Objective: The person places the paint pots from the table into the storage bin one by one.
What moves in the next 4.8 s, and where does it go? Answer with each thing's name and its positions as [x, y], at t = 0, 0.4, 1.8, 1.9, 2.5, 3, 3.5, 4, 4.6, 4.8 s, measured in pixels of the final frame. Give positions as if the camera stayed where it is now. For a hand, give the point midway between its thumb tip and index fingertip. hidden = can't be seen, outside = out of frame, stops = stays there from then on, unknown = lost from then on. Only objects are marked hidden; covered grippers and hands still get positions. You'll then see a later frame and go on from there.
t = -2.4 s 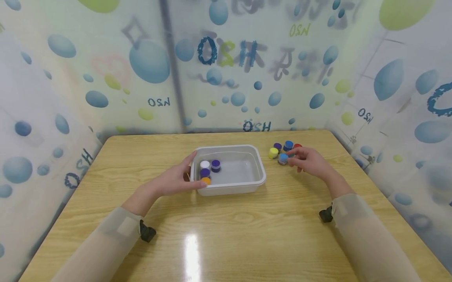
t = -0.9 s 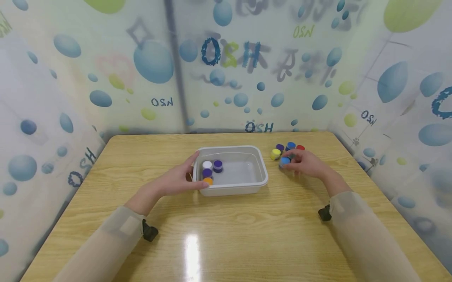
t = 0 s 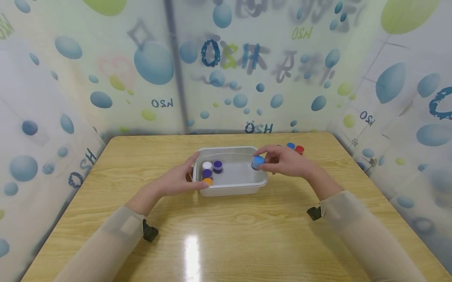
light blue paint pot: [258, 163] [242, 166] [218, 174] stops
right hand: [253, 163] [237, 166] [212, 175] [212, 175] [212, 174] [212, 173] [224, 158] [268, 154] [292, 160] [290, 158]

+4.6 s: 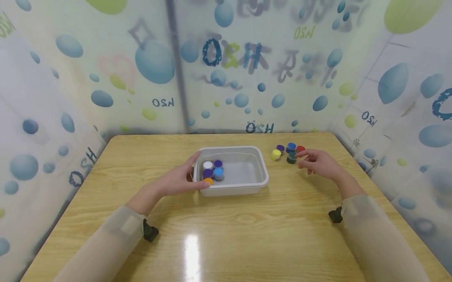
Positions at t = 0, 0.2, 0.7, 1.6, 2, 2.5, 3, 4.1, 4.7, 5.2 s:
dark green paint pot: [292, 157] [292, 157] [292, 157] [287, 160] [277, 159] [258, 164] [237, 171] [219, 179] stops
right hand: [293, 160] [291, 158] [289, 157] [285, 160] [274, 160] [256, 165] [234, 171] [215, 180] [215, 180] [225, 166]

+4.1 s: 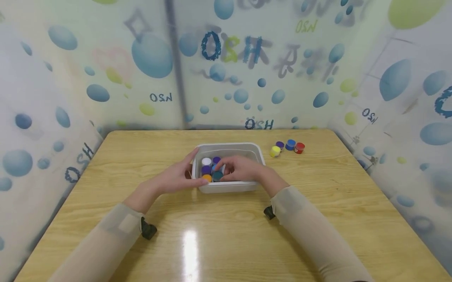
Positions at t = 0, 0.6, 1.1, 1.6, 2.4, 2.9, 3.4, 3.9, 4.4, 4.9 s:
red paint pot: [299, 147] [299, 147] [299, 147] [299, 147] [299, 147] [299, 148] [300, 151] [301, 153] [286, 152] [262, 152]
right hand: [214, 177] [214, 177] [224, 163] [265, 150] [300, 147] [295, 146] [296, 150] [296, 152] [282, 152] [257, 153]

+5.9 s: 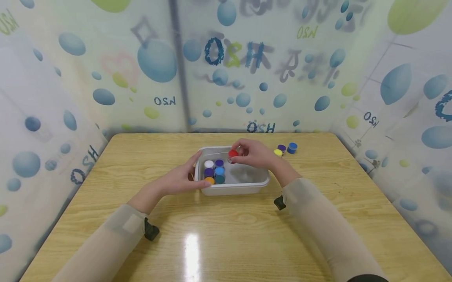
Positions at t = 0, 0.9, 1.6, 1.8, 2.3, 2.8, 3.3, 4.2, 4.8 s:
yellow paint pot: [278, 154] [278, 154] [278, 154] [278, 154] [278, 154] [278, 154] [278, 154] [274, 147] [246, 159]
right hand: [228, 156] [226, 163] [225, 164] [225, 163] [234, 146] [275, 147] [273, 153] [270, 148] [244, 159]

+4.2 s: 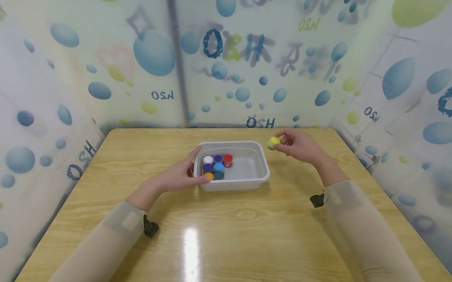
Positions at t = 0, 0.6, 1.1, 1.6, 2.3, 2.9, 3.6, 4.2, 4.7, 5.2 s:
yellow paint pot: [274, 143] [245, 155] [232, 159] [231, 163] [230, 168] stops
right hand: [270, 144] [243, 155] [229, 159] [227, 163] [227, 168] [227, 164] [266, 146] [281, 145] [277, 149] [276, 142]

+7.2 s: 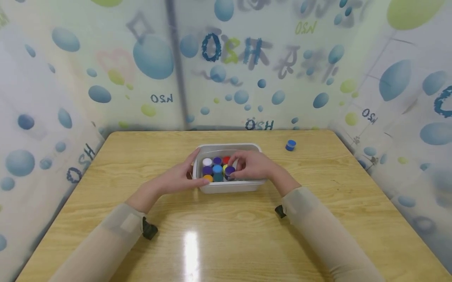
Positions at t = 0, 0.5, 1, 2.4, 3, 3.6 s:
right hand: [226, 172] [226, 176] [227, 177] [274, 153] [288, 148] [290, 145]

